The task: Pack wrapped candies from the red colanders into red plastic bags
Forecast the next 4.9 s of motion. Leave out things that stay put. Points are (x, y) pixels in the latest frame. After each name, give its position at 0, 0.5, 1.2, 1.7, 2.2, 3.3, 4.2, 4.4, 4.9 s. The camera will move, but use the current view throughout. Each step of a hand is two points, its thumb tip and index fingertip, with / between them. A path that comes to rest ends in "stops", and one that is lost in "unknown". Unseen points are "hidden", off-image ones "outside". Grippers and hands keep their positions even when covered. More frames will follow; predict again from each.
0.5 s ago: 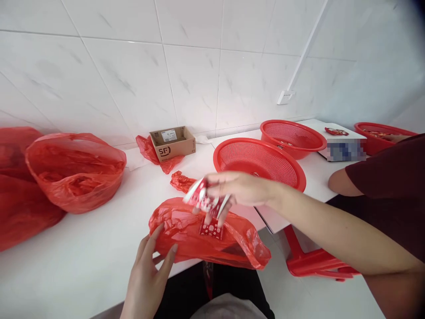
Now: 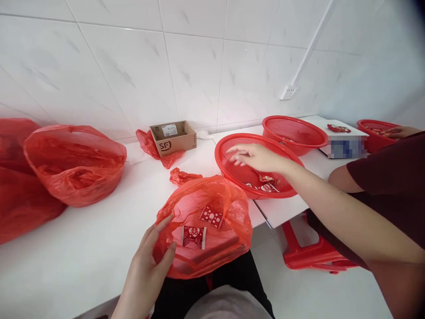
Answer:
red plastic bag: (205, 226) (201, 228) (201, 228) (199, 229) (199, 232) (197, 230) (199, 230) (196, 230) (196, 228)
small dark red candy: hidden (252, 170) (193, 213) (193, 213) (193, 213) (193, 213) (193, 213) hidden hidden
red and gold candy packet: hidden hidden hidden (266, 183) (260, 164) (184, 220) stops
red candy packet with white ends: hidden hidden (264, 186) (264, 186) (264, 186) hidden (215, 182) (204, 247) (204, 247)
left hand: (173, 240)/(170, 217) (175, 247)/(171, 220) (168, 238)/(156, 213) (169, 239)/(156, 214) (165, 243)/(152, 216) (164, 242)/(151, 219) (169, 239)/(153, 216) (165, 241)/(149, 217) (167, 240)/(153, 217)
right hand: (235, 156)/(226, 152) (254, 176)/(250, 172) (229, 165)/(223, 157) (266, 191)/(262, 181) (259, 161)/(251, 161) (250, 183)/(244, 176) (216, 203)/(210, 204) (206, 207)/(202, 210) (243, 183)/(242, 178)

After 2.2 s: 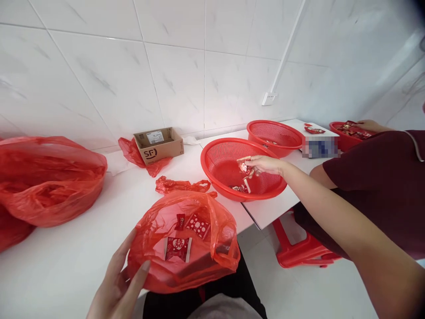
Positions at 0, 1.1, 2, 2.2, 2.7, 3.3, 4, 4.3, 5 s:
red plastic bag: (185, 241) (182, 239) (184, 239) (181, 240) (180, 237) (180, 236) (180, 239) (179, 239) (178, 252)
red and gold candy packet: (246, 167) (167, 230) stops
red candy packet with white ends: (240, 187) hidden (196, 189) (189, 257) stops
red candy with white emblem: hidden hidden hidden hidden (233, 182) (218, 170) (187, 234) stops
left hand: (147, 257)/(134, 230) (144, 257)/(133, 233) (150, 253)/(134, 229) (146, 256)/(130, 231) (147, 254)/(135, 230) (148, 253)/(133, 229) (150, 251)/(136, 228) (148, 253)/(133, 230) (138, 278)/(137, 285)
right hand: (244, 164)/(237, 164) (236, 186)/(231, 180) (195, 211)/(190, 213) (191, 215)/(187, 218) (230, 186)/(229, 182) (220, 164)/(218, 165) (216, 181)/(217, 178) (225, 190)/(227, 188) (216, 237)/(226, 246)

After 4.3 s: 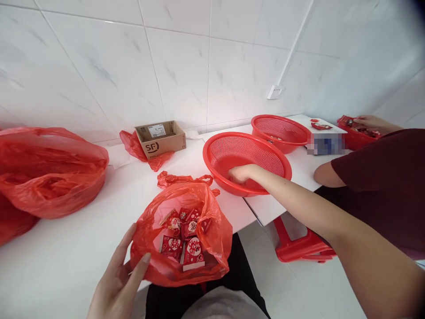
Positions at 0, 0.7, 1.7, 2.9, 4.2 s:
red plastic bag: (182, 234) (182, 247) (92, 223) (130, 213) (167, 233)
left hand: (151, 248)/(136, 224) (142, 272)/(140, 278) outside/(30, 114) (107, 200)/(130, 191) (129, 236)/(145, 240)
right hand: (229, 186)/(230, 184) (219, 233)/(230, 242) (152, 105)/(139, 121) (130, 158)/(119, 154) (170, 178)/(173, 185)

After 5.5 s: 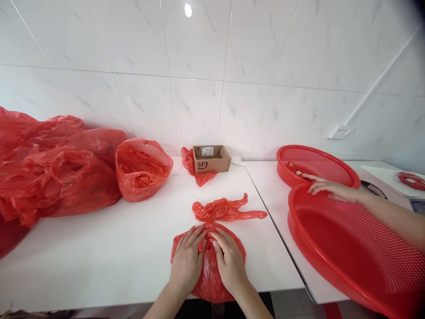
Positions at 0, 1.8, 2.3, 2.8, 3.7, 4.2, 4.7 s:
red plastic bag: (209, 261) hidden outside hidden hidden hidden hidden
red plastic bag: (224, 210) (224, 210) (224, 210) (224, 210) (218, 208) (219, 215) (221, 202)
right hand: (215, 243)/(209, 232) (247, 244)/(246, 245) unknown

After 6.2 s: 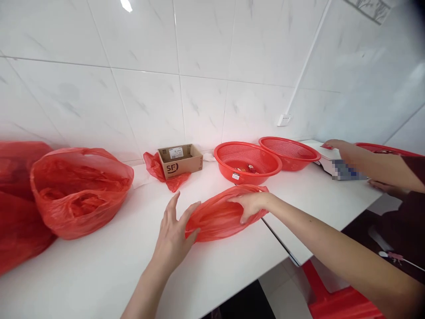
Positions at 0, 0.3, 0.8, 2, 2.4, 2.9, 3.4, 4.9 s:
red plastic bag: (222, 214) (220, 218) (224, 242) (222, 229) (226, 237) (227, 233) stops
red plastic colander: (248, 163) (248, 163) (247, 163) (278, 187) stops
red and orange candy packet: hidden hidden hidden (252, 184) (226, 202) (226, 221) stops
red candy with gold lettering: hidden hidden hidden hidden hidden hidden (252, 177) (195, 228)
red candy with white emblem: hidden hidden hidden hidden hidden (287, 201) (287, 201) (273, 200)
left hand: (191, 228)/(199, 207) (182, 231)/(196, 222) (189, 219)/(189, 208) (193, 216)/(188, 204) (197, 222)/(193, 207) (198, 222)/(194, 206) (195, 218)/(193, 206) (187, 225)/(188, 204)
right hand: (245, 225)/(228, 202) (242, 232)/(222, 207) (248, 182)/(242, 172) (256, 189)/(256, 187) (226, 210)/(215, 198) (242, 178)/(239, 173) (250, 186)/(251, 180) (275, 202)/(272, 197)

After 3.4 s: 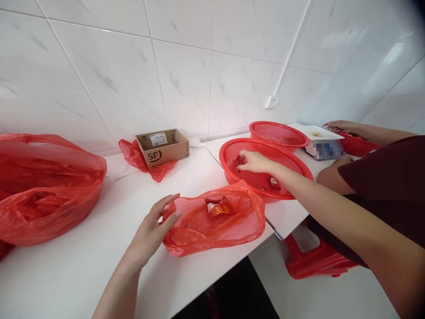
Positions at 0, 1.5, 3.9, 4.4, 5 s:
red plastic bag: (214, 219) (214, 219) (207, 221) (206, 220) (206, 216)
red candy with gold lettering: (239, 161) (182, 218) stops
red candy with white emblem: (274, 183) (259, 182) (194, 224) stops
left hand: (180, 208)/(178, 195) (172, 215)/(172, 194) (165, 224)/(169, 194) (166, 223)/(166, 192) (166, 222)/(164, 191)
right hand: (237, 170)/(238, 164) (262, 184)/(258, 180) unknown

